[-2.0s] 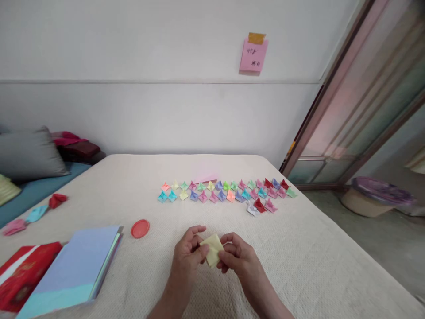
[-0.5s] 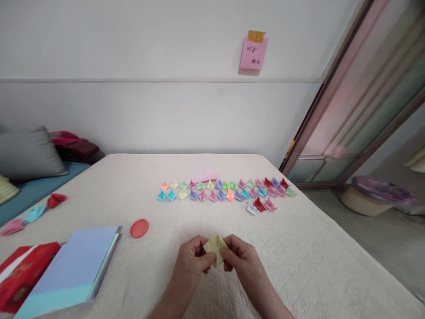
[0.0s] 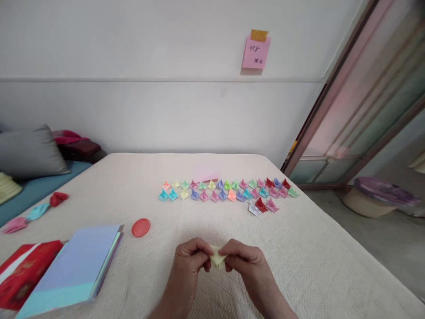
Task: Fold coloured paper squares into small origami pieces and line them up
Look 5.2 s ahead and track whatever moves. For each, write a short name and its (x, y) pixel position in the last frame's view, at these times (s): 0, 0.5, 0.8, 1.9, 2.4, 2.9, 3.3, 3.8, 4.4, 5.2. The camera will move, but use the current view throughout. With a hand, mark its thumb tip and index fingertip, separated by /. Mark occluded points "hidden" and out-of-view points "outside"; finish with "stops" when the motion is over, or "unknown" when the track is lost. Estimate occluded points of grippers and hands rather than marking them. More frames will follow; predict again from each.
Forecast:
pale yellow origami paper: (216, 257) (216, 253) (220, 253) (219, 253) (216, 250) (217, 254) (213, 254) (217, 253) stops
left hand: (212, 253)/(214, 256) (218, 252)/(214, 241) (222, 251)/(224, 249) (219, 249)/(221, 257) (220, 251)/(221, 250) (210, 244)/(216, 258) (219, 255)/(213, 262) (213, 244)/(218, 249) (222, 251)/(220, 262) (220, 252)/(219, 261)
right hand: (225, 259)/(221, 256) (227, 257)/(223, 254) (225, 252)/(228, 250) (223, 250)/(227, 258) (224, 250)/(228, 258) (223, 250)/(227, 258) (218, 254)/(224, 264) (224, 246)/(223, 251) (226, 249)/(223, 243) (222, 251)/(222, 258)

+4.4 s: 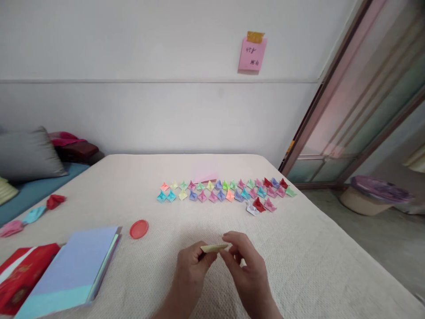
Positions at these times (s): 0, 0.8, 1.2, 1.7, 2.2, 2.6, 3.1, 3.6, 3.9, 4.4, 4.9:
pale yellow origami paper: (214, 248) (214, 250) (219, 255) (221, 258) (221, 259) (218, 257) (217, 254) (217, 250) (214, 248) (215, 249) (217, 252)
left hand: (220, 251)/(218, 263) (218, 253)/(217, 262) (214, 247)/(218, 250) (218, 253)/(218, 256) (219, 251)/(214, 261) (216, 252)/(210, 258) (218, 255)/(213, 243) (220, 256)/(215, 243) (217, 252)/(210, 245) (216, 255)/(210, 257) (216, 255)/(212, 258)
right hand: (224, 250)/(221, 243) (220, 252)/(220, 258) (222, 253)/(224, 260) (225, 258)/(227, 261) (221, 256)/(226, 260) (221, 253)/(223, 255) (221, 252)/(224, 249) (221, 257)/(223, 248) (218, 255)/(223, 253) (216, 256)/(222, 255) (217, 256)/(220, 256)

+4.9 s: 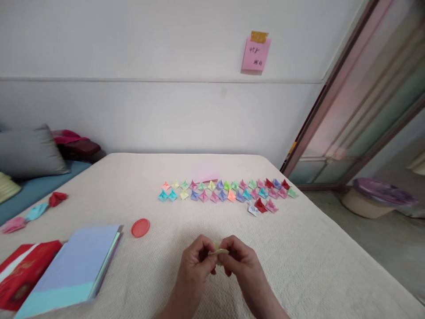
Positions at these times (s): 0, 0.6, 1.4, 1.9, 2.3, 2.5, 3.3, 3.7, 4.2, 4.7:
pale yellow origami paper: (219, 252) (220, 251) (215, 246) (218, 251) (217, 251) (217, 251) (214, 244) (214, 241) (223, 245) (218, 250)
left hand: (218, 255)/(215, 258) (214, 255)/(215, 256) (213, 253)/(207, 247) (212, 254)/(209, 239) (210, 244)/(208, 235) (209, 242)/(207, 233) (215, 243)/(211, 256) (212, 238)/(213, 248) (215, 240)/(219, 248) (215, 251)/(215, 244)
right hand: (219, 256)/(222, 256) (224, 261)/(225, 267) (219, 252)/(222, 256) (219, 250)/(223, 258) (216, 248)/(221, 261) (214, 248)/(219, 260) (222, 242)/(224, 258) (219, 242)/(223, 261) (224, 245)/(221, 250) (219, 255)/(217, 251)

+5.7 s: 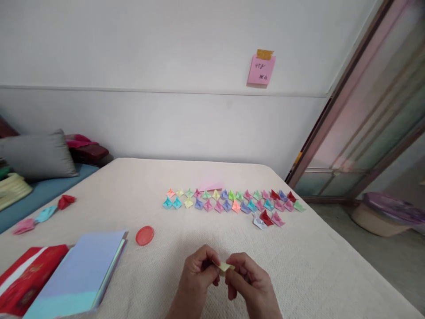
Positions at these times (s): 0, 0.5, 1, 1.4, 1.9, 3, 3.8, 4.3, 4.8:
pale yellow origami paper: (226, 268) (228, 269) (222, 266) (219, 267) (223, 265) (218, 262) (224, 262) (221, 265) (226, 262)
left hand: (221, 267)/(220, 268) (228, 270)/(219, 269) (226, 265)/(220, 258) (224, 264)/(220, 278) (230, 266)/(225, 276) (231, 273)/(223, 268) (222, 270)/(221, 251) (217, 267)/(219, 249) (220, 261)/(226, 263)
right hand: (226, 269)/(226, 269) (232, 275)/(228, 270) (227, 265)/(229, 279) (224, 266)/(227, 281) (229, 264)/(232, 279) (223, 271)/(224, 268) (228, 262)/(227, 272) (226, 264)/(227, 270) (232, 263)/(230, 265)

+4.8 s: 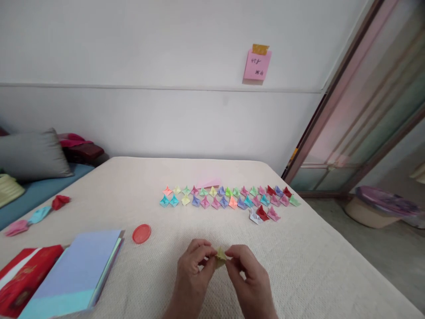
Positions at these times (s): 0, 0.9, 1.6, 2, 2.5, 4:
pale yellow origami paper: (221, 257) (216, 256) (220, 255) (219, 254) (217, 264) (215, 270)
left hand: (216, 256)/(222, 258) (206, 247)/(211, 250) (208, 248)/(212, 245) (204, 246)/(208, 243) (206, 248)/(208, 245) (203, 266)/(208, 244)
right hand: (228, 258)/(225, 260) (227, 258)/(227, 266) (230, 252)/(233, 254) (231, 254)/(233, 250) (231, 271)/(225, 262) (233, 275)/(221, 271)

